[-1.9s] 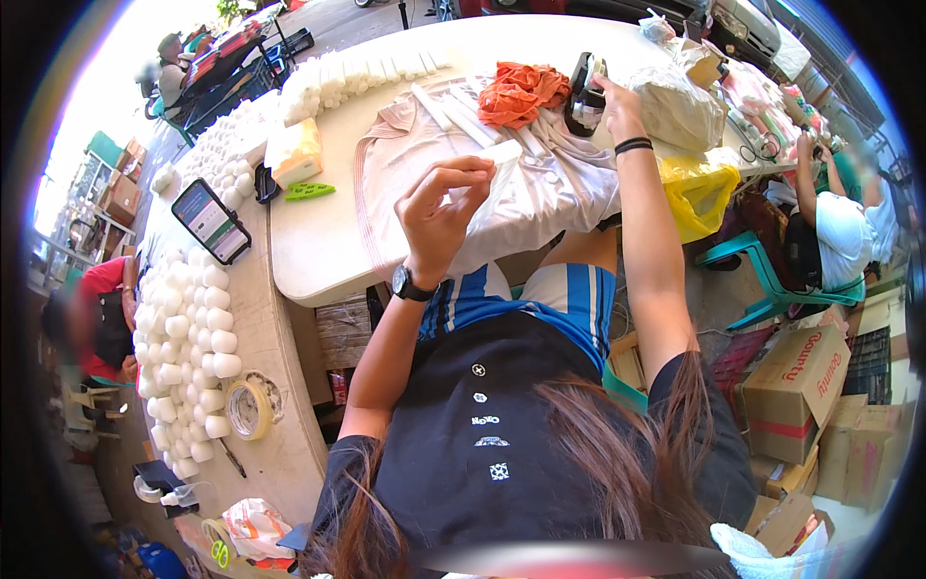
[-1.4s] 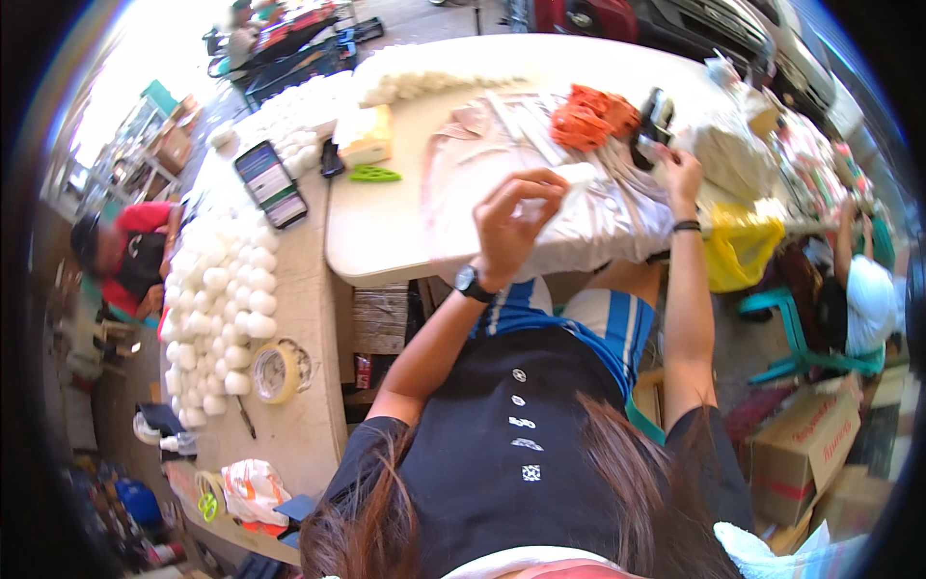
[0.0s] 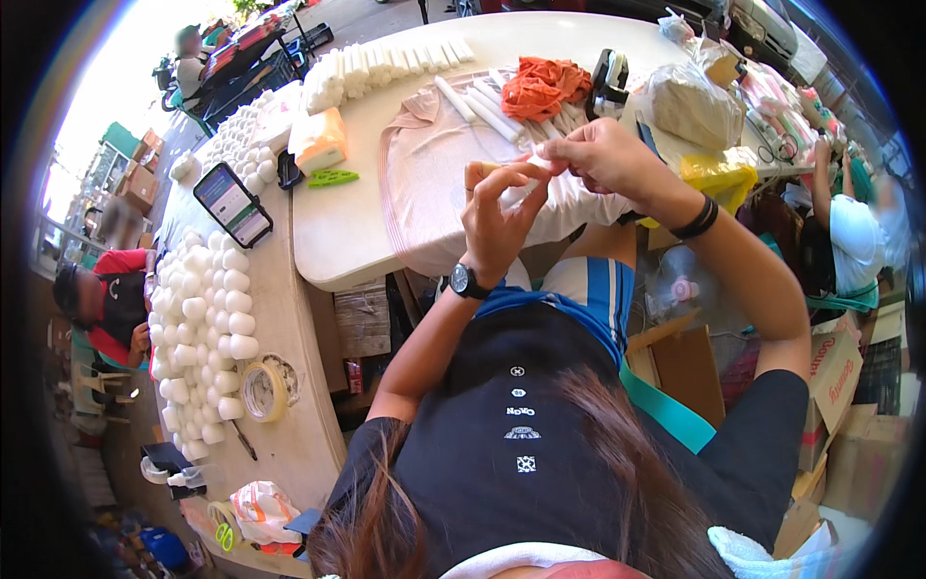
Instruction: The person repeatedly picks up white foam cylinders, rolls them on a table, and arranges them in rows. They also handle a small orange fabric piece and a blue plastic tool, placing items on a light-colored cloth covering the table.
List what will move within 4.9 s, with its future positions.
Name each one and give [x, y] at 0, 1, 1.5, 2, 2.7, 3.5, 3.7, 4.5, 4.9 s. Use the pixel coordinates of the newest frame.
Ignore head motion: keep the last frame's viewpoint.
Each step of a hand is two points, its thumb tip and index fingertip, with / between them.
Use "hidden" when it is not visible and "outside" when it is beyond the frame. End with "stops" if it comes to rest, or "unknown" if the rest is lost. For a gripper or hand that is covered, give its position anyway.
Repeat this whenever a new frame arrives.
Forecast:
wrapped pack of white cylinders: [530, 168] [506, 151] [492, 152] [472, 152] [480, 149] [495, 144] [495, 142] [516, 154] [511, 164]
left hand: [539, 180]/[518, 173] [510, 155]/[461, 145] [499, 144]/[443, 137] [469, 137]/[429, 134] [462, 152]/[445, 122] [494, 164]/[475, 140] [496, 164]/[479, 141] [517, 179]/[511, 160] [520, 179]/[512, 160]
right hand: [538, 147]/[554, 173] [517, 140]/[515, 163] [499, 145]/[514, 177] unknown

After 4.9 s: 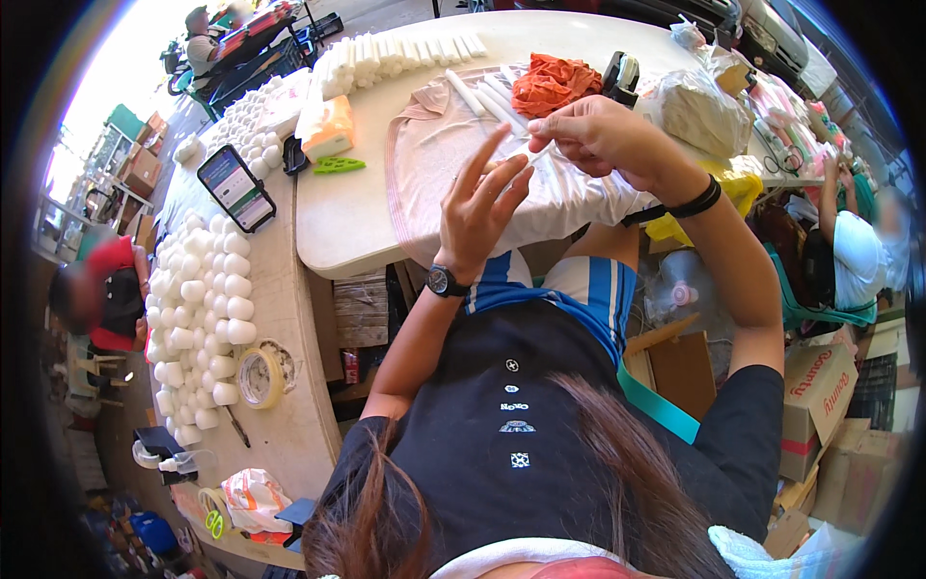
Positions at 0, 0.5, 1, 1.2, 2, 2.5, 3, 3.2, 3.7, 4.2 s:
wrapped pack of white cylinders: [521, 159] [522, 137] [508, 146] [507, 138] [503, 138] [518, 142] [506, 146] [504, 149] [507, 135] [500, 129]
left hand: [529, 174]/[522, 155] [511, 160]/[499, 142] [507, 158]/[483, 137] [506, 153]/[478, 134] [493, 152]/[473, 137] [509, 168]/[502, 145] [512, 167]/[508, 147] [512, 164]/[504, 147] [499, 158]/[456, 119] [527, 135]/[483, 105]
right hand: [532, 127]/[528, 152] [524, 143]/[519, 171] [608, 109]/[610, 120] [636, 85]/[631, 99] [621, 112]/[632, 125] [563, 85]/[548, 108] [511, 129]/[512, 158] [515, 129]/[515, 159] [496, 136]/[501, 177] [526, 148]/[545, 140]

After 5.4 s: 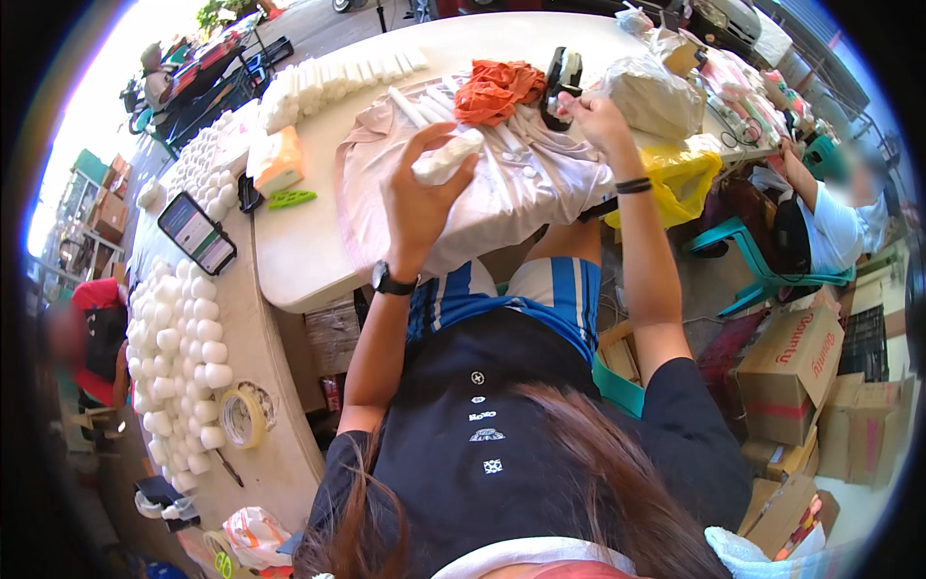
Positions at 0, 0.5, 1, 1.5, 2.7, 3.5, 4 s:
wrapped pack of white cylinders: [447, 156] [462, 161] [451, 149] [446, 155] [445, 163] [438, 149] [416, 145]
left hand: [477, 157]/[451, 126] [486, 160]/[464, 117] [476, 157]/[464, 132] [478, 163]/[465, 142] [471, 166]/[415, 108] [451, 156]/[440, 134] [446, 142]/[426, 131]
right hand: [553, 102]/[558, 117] [482, 123]/[485, 150] [475, 144]/[474, 164] [575, 80]/[579, 97] [491, 94]/[480, 120] [453, 146]/[461, 178] [547, 88]/[551, 103]

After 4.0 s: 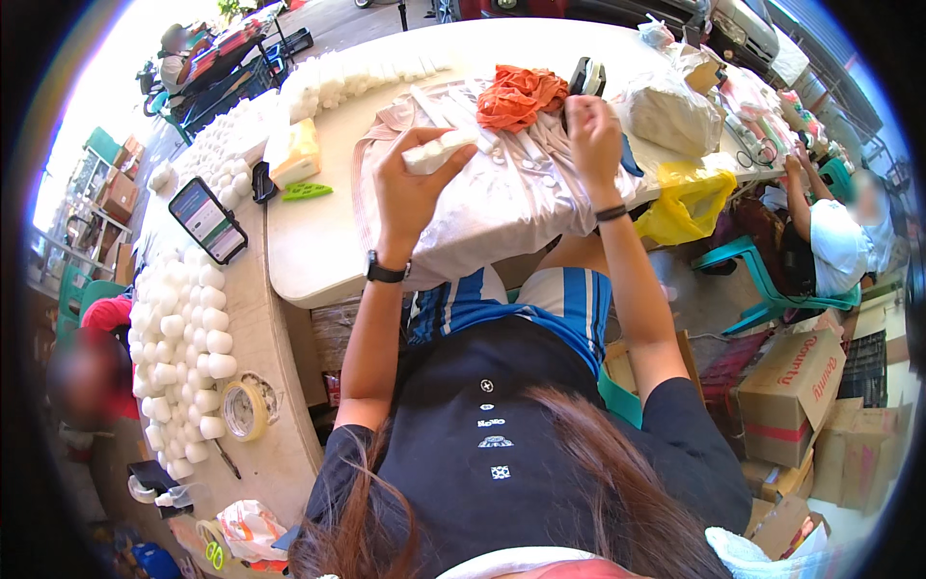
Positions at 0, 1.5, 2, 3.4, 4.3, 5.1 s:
wrapped pack of white cylinders: [440, 152] [448, 161] [443, 173] [442, 173] [409, 208] [406, 208]
left hand: [470, 151]/[450, 138] [484, 178]/[454, 116] [466, 167]/[455, 151] [469, 168]/[445, 137] [445, 214]/[391, 147] [435, 215]/[406, 170]
right hand: [571, 103]/[574, 118] [486, 146]/[474, 154] [476, 153]/[489, 182] [584, 114]/[585, 125] [494, 127]/[420, 159] [471, 145]/[404, 174]

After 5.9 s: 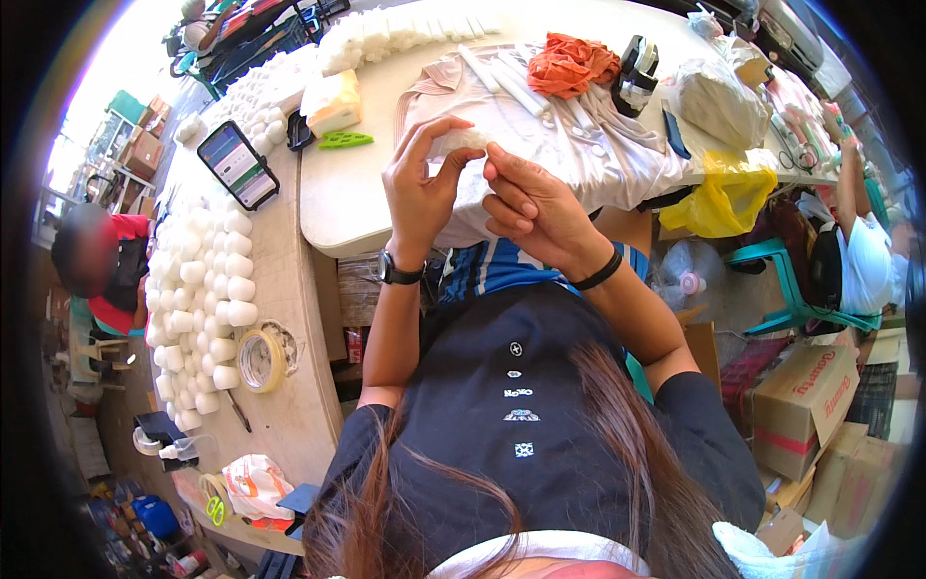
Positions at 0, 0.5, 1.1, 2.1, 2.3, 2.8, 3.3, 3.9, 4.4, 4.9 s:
wrapped pack of white cylinders: [459, 143] [486, 127] [481, 137] [499, 112] [524, 109] [515, 99] [507, 108] [495, 107] stops
left hand: [471, 150]/[461, 124] [489, 141]/[477, 105] [436, 122]/[428, 116] [511, 116]/[502, 78] [535, 106]/[526, 62] [528, 112]/[513, 55] [525, 111]/[493, 50] [517, 115]/[491, 68] [525, 116]/[504, 81] [520, 116]/[500, 84]
right hand: [502, 145]/[486, 175] [503, 111]/[488, 167] [656, 66]/[659, 82] [630, 89]/[634, 99] [604, 81]/[586, 89] [547, 73]/[527, 77] [548, 52]/[511, 63] [556, 58]/[495, 78] [536, 76]/[509, 82] [540, 93]/[524, 102]

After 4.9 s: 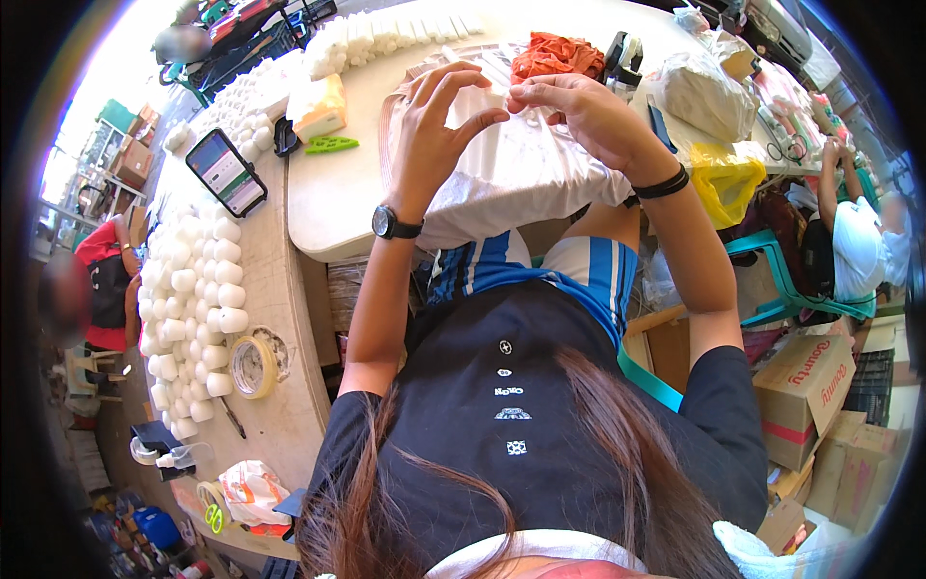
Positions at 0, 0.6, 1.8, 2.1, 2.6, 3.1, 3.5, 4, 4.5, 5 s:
wrapped pack of white cylinders: [480, 110] [480, 115] [471, 124] [461, 111] [507, 131] [487, 152] [491, 153] [489, 152] [480, 150] [502, 131]
left hand: [502, 115]/[482, 84] [500, 119]/[487, 87] [499, 127]/[481, 85] [469, 113]/[472, 80] [496, 138]/[488, 112] [488, 166]/[486, 115] [488, 167]/[496, 128] [475, 162]/[486, 138] [468, 157]/[479, 130] [479, 159]/[473, 116]
right hand: [521, 91]/[506, 101] [518, 90]/[508, 104] [633, 55]/[628, 70] [624, 50]/[621, 57] [614, 84]/[625, 98] [517, 125]/[514, 156] [509, 130]/[514, 162] [511, 141]/[512, 168] [506, 143]/[491, 177] [478, 137]/[489, 152]

